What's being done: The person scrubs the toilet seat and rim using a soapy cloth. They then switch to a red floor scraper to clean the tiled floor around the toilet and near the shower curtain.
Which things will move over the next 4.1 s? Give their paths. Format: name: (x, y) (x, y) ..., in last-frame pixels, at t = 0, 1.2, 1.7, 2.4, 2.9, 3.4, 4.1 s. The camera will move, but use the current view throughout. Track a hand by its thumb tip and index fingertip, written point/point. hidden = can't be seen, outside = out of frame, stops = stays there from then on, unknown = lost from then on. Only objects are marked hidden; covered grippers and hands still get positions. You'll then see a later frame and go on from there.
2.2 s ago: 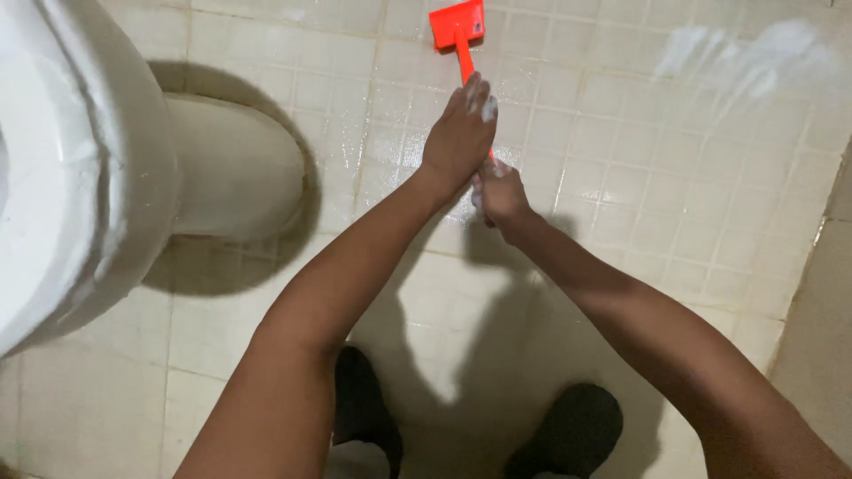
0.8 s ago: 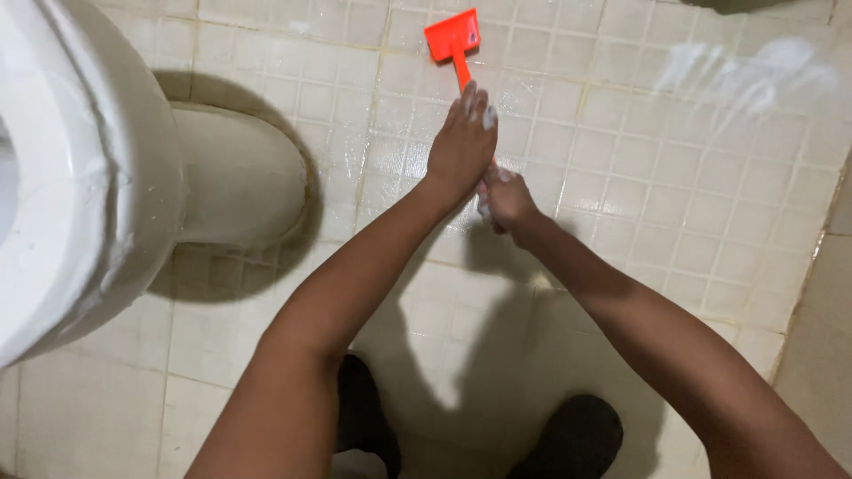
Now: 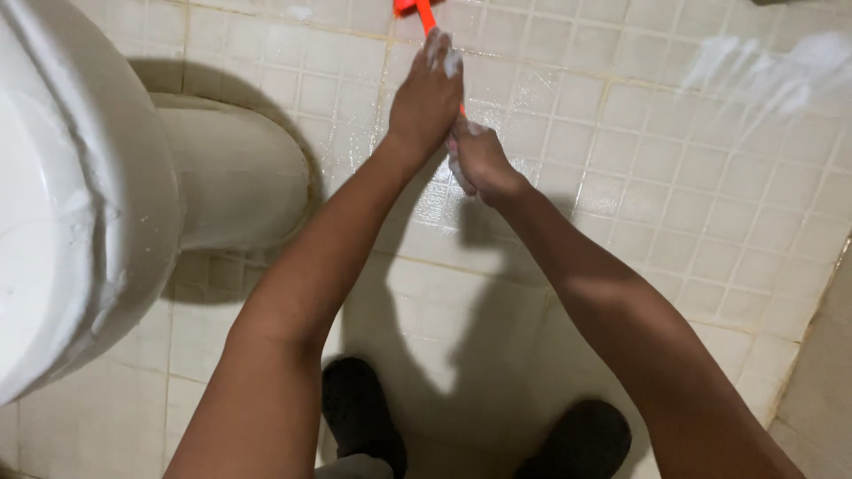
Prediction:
red long-handled floor scraper: (429, 23) (448, 98) (403, 18) outside (398, 56) (414, 121) (375, 73)
left hand: (448, 94)/(454, 56) (468, 164)/(473, 127) (432, 93)/(429, 56) (401, 52)/(400, 14) (431, 110)/(423, 78) (436, 191)/(437, 143) (406, 158)/(400, 102)
right hand: (459, 111)/(456, 147) (473, 185)/(472, 214) (442, 104)/(442, 143) (416, 67)/(417, 104) (447, 132)/(450, 169) (446, 203)/(450, 232) (416, 147)/(419, 184)

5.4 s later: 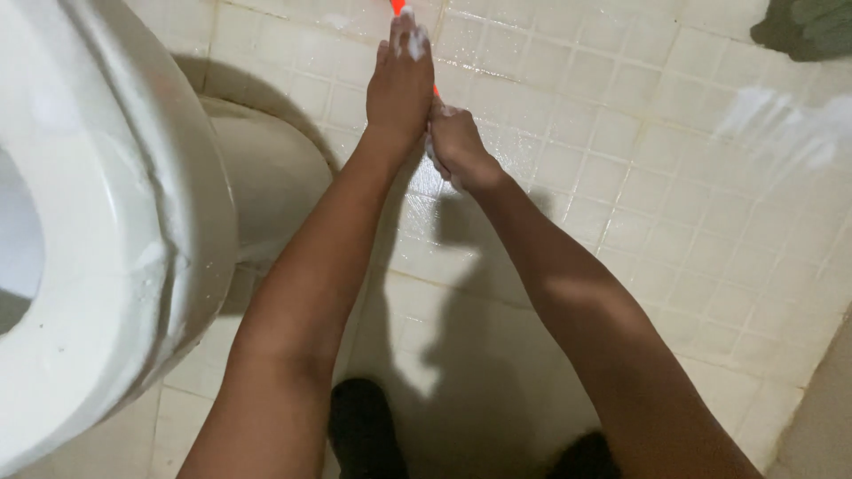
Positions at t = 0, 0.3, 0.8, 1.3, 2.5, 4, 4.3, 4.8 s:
red long-handled floor scraper: (398, 7) (398, 13) (413, 110) (441, 182) (466, 137) (496, 168) (498, 175) (494, 190)
left hand: (417, 78)/(418, 26) (417, 80)/(417, 37) (440, 172)/(434, 133) (463, 249)/(464, 204) (473, 201)/(483, 159) (492, 244)/(508, 195) (491, 255)/(511, 210) (490, 268)/(510, 223)
right hand: (433, 92)/(426, 130) (432, 96)/(421, 132) (451, 193)/(453, 229) (479, 249)/(481, 283) (489, 206)/(487, 240) (499, 250)/(494, 278) (495, 261)/(490, 286) (494, 272)/(492, 298)

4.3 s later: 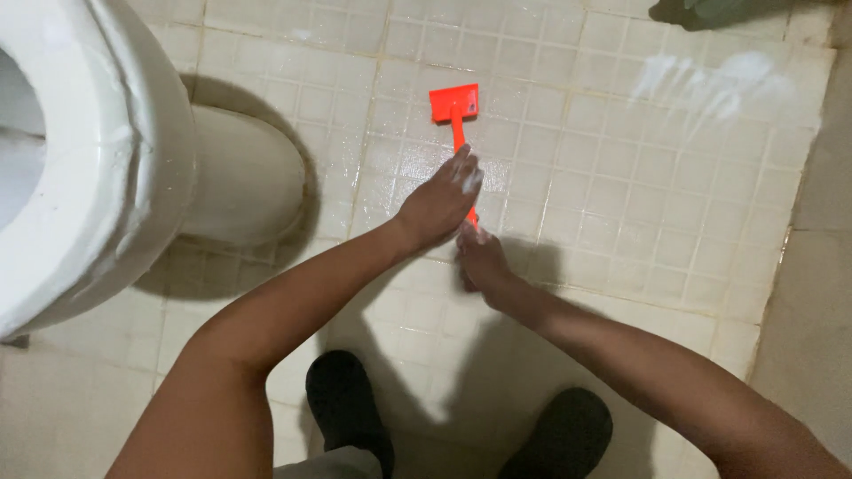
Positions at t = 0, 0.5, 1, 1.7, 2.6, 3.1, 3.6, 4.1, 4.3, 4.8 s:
red long-handled floor scraper: (459, 141) (457, 156) (451, 117) (474, 119) (463, 147) (451, 112) (470, 157) (503, 154) (512, 131) (513, 168)
left hand: (460, 216)/(474, 172) (460, 227)/(474, 184) (461, 179)/(467, 147) (468, 186)/(480, 153) (462, 212)/(473, 175) (454, 168)/(462, 138) (463, 215)/(476, 180) (496, 231)/(509, 193) (497, 204)/(515, 171) (503, 241)/(516, 206)
right hand: (465, 222)/(463, 246) (465, 231)/(466, 256) (465, 196)/(462, 223) (467, 196)/(460, 218) (467, 221)/(464, 242) (463, 183)/(462, 209) (454, 237)/(452, 258) (481, 233)/(477, 241) (492, 203)/(483, 214) (488, 249)/(483, 248)

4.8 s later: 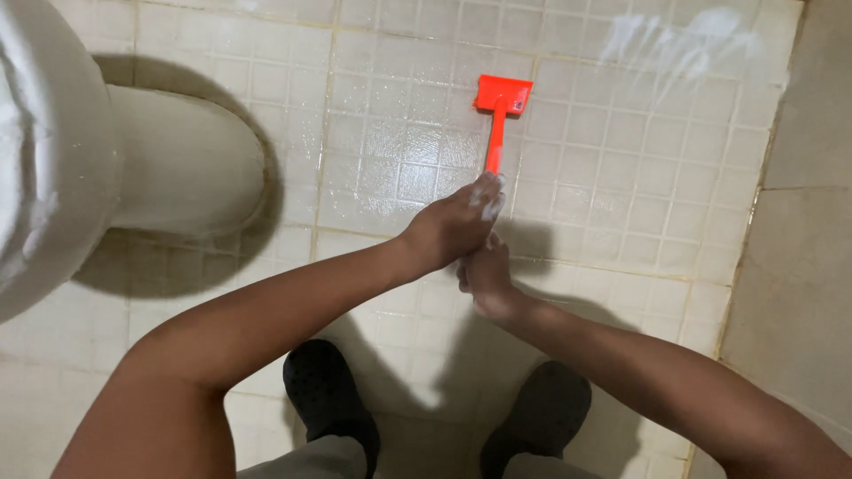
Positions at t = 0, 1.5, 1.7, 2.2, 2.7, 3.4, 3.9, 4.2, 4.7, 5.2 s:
red long-handled floor scraper: (494, 149) (582, 135) (603, 112) (600, 123) (607, 126) (609, 87) (651, 44) (597, 52) (606, 37) (604, 76)
left hand: (485, 226)/(498, 191) (558, 197)/(578, 166) (572, 175)/(591, 147) (570, 175)/(595, 152) (584, 177)/(606, 153) (590, 158)/(609, 121) (619, 108)/(643, 91) (582, 123)/(601, 97) (591, 109)/(609, 84) (575, 165)/(621, 118)
right hand: (470, 235)/(465, 234) (543, 206)/(533, 213) (552, 179)/(546, 187) (554, 187)/(545, 198) (571, 189)/(553, 201) (579, 159)/(562, 167) (608, 107)/(592, 111) (580, 122)/(557, 133) (596, 98)/(568, 111) (612, 137)/(585, 169)

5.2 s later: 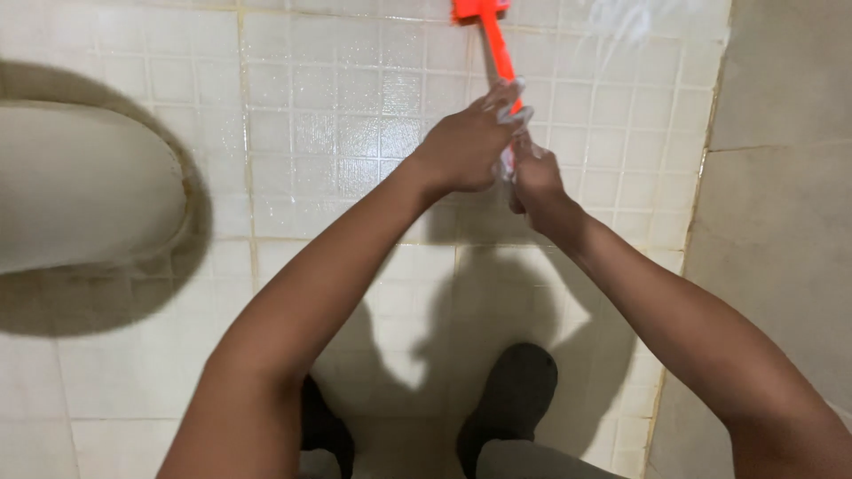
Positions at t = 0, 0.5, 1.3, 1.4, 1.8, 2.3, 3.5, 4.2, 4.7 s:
red long-handled floor scraper: (503, 64) (600, 61) (518, 77) (477, 80) (465, 113) (464, 110) (552, 101) (594, 170) (645, 123)
left hand: (488, 158)/(525, 106) (428, 153)/(461, 111) (425, 170)/(434, 117) (442, 160)/(460, 107) (455, 185)/(473, 156) (445, 199)/(469, 153) (512, 217)/(546, 162) (554, 266)/(593, 240) (570, 215)/(634, 174)
right hand: (521, 125)/(500, 159) (596, 97)/(568, 135) (517, 112)/(494, 147) (485, 120)/(462, 156) (466, 166)/(443, 192) (456, 177)/(434, 195) (531, 157)/(504, 161) (557, 245)/(538, 237) (587, 183)/(565, 189)

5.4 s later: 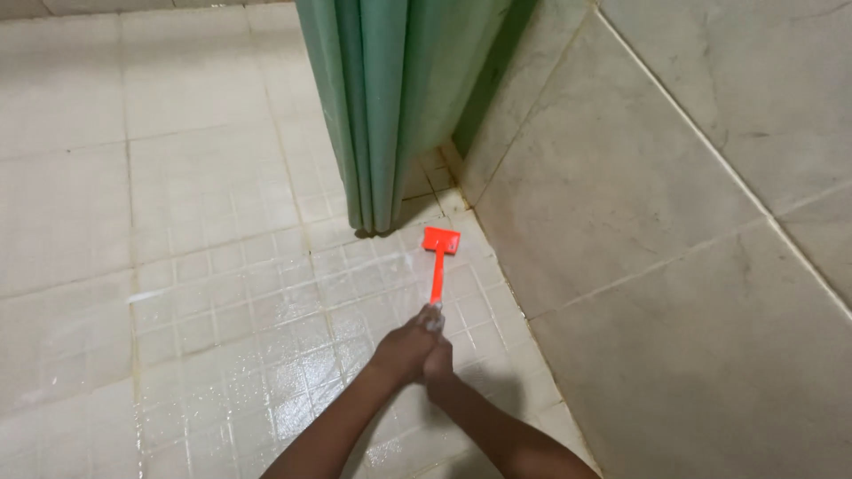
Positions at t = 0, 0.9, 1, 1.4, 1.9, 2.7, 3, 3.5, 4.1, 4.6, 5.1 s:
red long-handled floor scraper: (437, 285) (426, 300) (420, 328) (419, 284) (414, 305) (397, 291) (396, 342) (373, 312) (360, 293) (386, 288) (424, 335)
left hand: (430, 364)/(441, 329) (435, 386)/(440, 358) (430, 419)/(436, 397) (412, 373)/(424, 327) (413, 357)/(428, 332) (411, 346)/(407, 343) (424, 399)/(417, 385) (396, 363)/(397, 356) (379, 344)/(380, 345) (407, 348)/(402, 342) (439, 397)/(434, 388)
right hand: (423, 327)/(412, 332) (416, 357)/(410, 359) (409, 397)/(408, 395) (416, 339)/(398, 340) (422, 375)/(417, 406) (406, 358)/(402, 388) (412, 418)/(410, 444) (395, 382)/(390, 403) (379, 370)/(376, 396) (397, 373)/(394, 402) (426, 425)/(417, 454)

